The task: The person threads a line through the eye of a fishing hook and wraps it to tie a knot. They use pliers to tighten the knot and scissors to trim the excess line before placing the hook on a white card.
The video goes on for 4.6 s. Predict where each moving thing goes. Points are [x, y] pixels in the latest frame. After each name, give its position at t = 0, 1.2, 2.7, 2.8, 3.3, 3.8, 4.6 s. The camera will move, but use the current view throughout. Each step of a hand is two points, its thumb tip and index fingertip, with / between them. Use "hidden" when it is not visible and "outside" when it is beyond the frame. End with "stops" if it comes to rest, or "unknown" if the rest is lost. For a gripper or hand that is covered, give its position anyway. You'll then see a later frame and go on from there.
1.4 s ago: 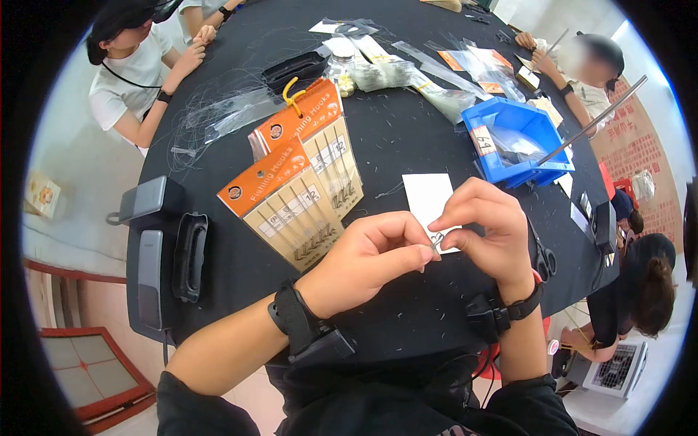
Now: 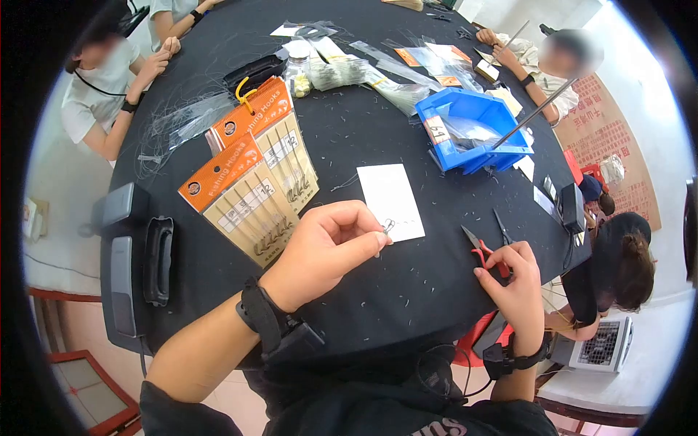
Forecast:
red-handled pliers: [482, 250] [430, 257] [424, 259] [425, 258] [431, 268] [438, 272] [441, 275]
small bunch of fishing hooks with line: [388, 227] [391, 227] [393, 234] [394, 235] [399, 242] [402, 248] [403, 253]
left hand: [383, 239]/[380, 242] [381, 242]/[379, 241] [386, 250]/[383, 250] [386, 250]/[383, 250] [390, 260]/[388, 260] [392, 264]/[391, 263] [390, 269]/[388, 266]
right hand: [481, 275]/[494, 268] [420, 284]/[436, 274] [419, 285]/[433, 275] [422, 283]/[432, 275] [453, 270]/[442, 289] [461, 262]/[453, 291] [459, 261]/[459, 293]

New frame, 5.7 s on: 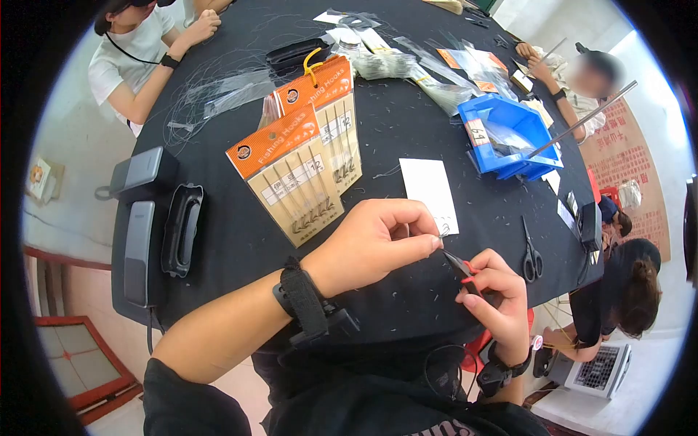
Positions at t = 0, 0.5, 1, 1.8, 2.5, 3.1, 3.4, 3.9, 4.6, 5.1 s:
red-handled pliers: [464, 274] [463, 268] [463, 269] [463, 268] [469, 271] [472, 273] [472, 272] [469, 260] [492, 237] [484, 248]
small bunch of fishing hooks with line: [443, 233] [444, 235] [445, 237] [444, 239] [446, 244] [446, 244] [446, 243] [445, 233] [441, 229] [449, 258]
left hand: [435, 246]/[430, 247] [432, 247]/[429, 249] [433, 249]/[431, 251] [433, 253]/[430, 254] [433, 258]/[431, 257] [431, 255]/[433, 254] [432, 255]/[433, 254] [433, 246]/[431, 248] [435, 239]/[431, 243] [438, 271]/[436, 271]
right hand: [463, 303]/[466, 296] [460, 295]/[458, 287] [463, 297]/[458, 287] [461, 296]/[458, 288] [490, 279]/[473, 300] [494, 263]/[486, 297] [491, 262]/[492, 296] [493, 279]/[473, 301] [486, 258]/[495, 255] [480, 269]/[495, 263]

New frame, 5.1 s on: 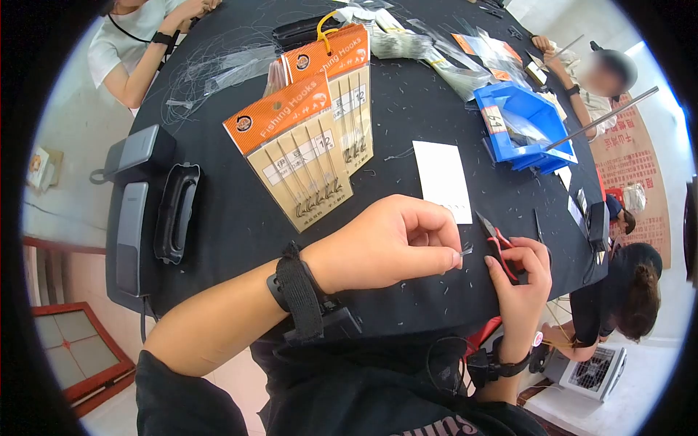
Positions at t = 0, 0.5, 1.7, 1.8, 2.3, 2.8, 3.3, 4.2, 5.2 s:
red-handled pliers: [497, 241] [481, 240] stops
small bunch of fishing hooks with line: [466, 251] [461, 269] [459, 270] [460, 269] [460, 272] [465, 269] [463, 270] [460, 270] [468, 274]
left hand: [454, 264]/[451, 264] [448, 278]/[444, 279] [442, 277]/[439, 279] [443, 274]/[441, 276] [443, 276]/[444, 280] [452, 274]/[448, 278] [445, 272]/[445, 278] [444, 275]/[444, 277] [455, 279]/[451, 281]
right hand: [492, 263]/[508, 257] [465, 277]/[476, 262] [491, 268]/[499, 258] [495, 266]/[499, 253] [464, 279]/[470, 258] [469, 273]/[474, 258] [464, 274]/[472, 254] [468, 275]/[473, 261] [462, 280]/[472, 263]

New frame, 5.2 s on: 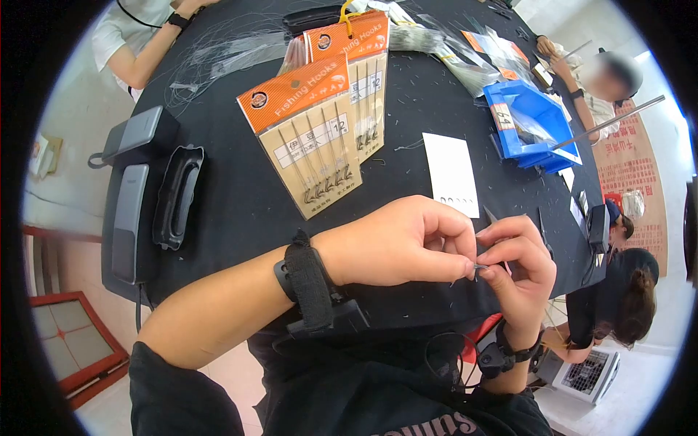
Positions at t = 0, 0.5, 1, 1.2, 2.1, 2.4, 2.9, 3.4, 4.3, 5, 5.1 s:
left hand: [465, 271]/[461, 273] [471, 277]/[468, 278] [465, 277]/[463, 279] [464, 276]/[461, 278] [468, 283]/[466, 285] [469, 281]/[465, 281] [470, 273]/[463, 277] [463, 272]/[458, 275] [466, 286]/[461, 286] [460, 279]/[456, 279] [461, 277]/[456, 278]

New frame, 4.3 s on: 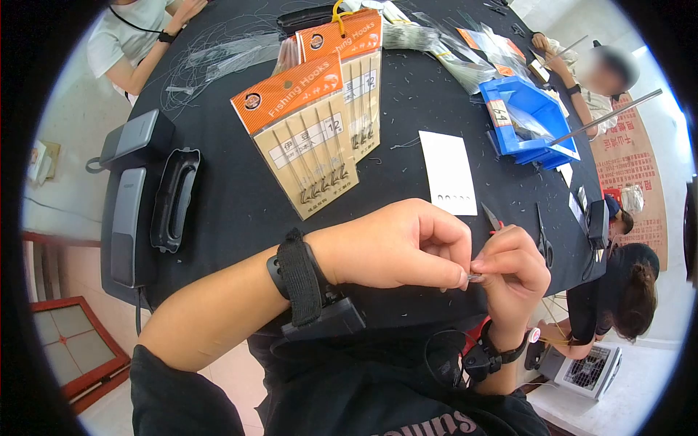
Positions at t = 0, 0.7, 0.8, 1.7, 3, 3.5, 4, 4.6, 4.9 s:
red-handled pliers: [495, 223] [495, 223] [495, 223] [508, 232] [498, 253] [499, 250] [503, 246] [516, 263] [513, 266]
small bunch of fishing hooks with line: [474, 277] [472, 268] [472, 268] [473, 239] [463, 207] [464, 208] [464, 208] [473, 265] [471, 269]
left hand: [464, 283]/[460, 284] [458, 277]/[455, 276] [459, 275]/[454, 276] [461, 247]/[458, 249] [451, 219]/[450, 222] [452, 221]/[449, 223] [452, 219]/[453, 221] [462, 272]/[457, 270] [463, 275]/[454, 274]
right hand: [460, 273]/[476, 262] [463, 276]/[482, 259] [465, 273]/[482, 261] [488, 268]/[515, 253] [474, 279]/[484, 272] [476, 277]/[484, 270] [475, 273]/[487, 268] [472, 275]/[493, 265] [472, 276]/[492, 270]

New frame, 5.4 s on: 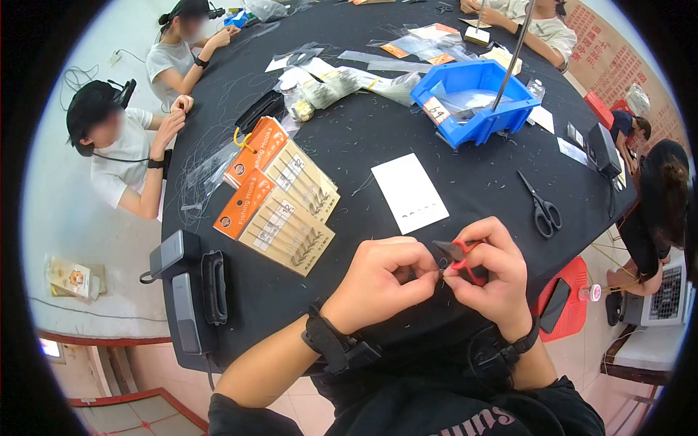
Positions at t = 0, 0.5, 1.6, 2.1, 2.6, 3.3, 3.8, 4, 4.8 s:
red-handled pliers: [459, 255] [468, 245] [454, 252] [454, 251] [454, 251] [459, 258] [464, 264] stops
small bunch of fishing hooks with line: [442, 269] [422, 234] [422, 235] [422, 234] [424, 235] [429, 239] [432, 247] stops
left hand: [433, 277]/[430, 274] [410, 247]/[410, 248] [409, 247]/[409, 248] [410, 247]/[410, 247] [412, 249]/[412, 247] [417, 255]/[417, 253] stops
right hand: [447, 276]/[459, 267] [462, 270]/[475, 261] [454, 275]/[464, 265] unknown

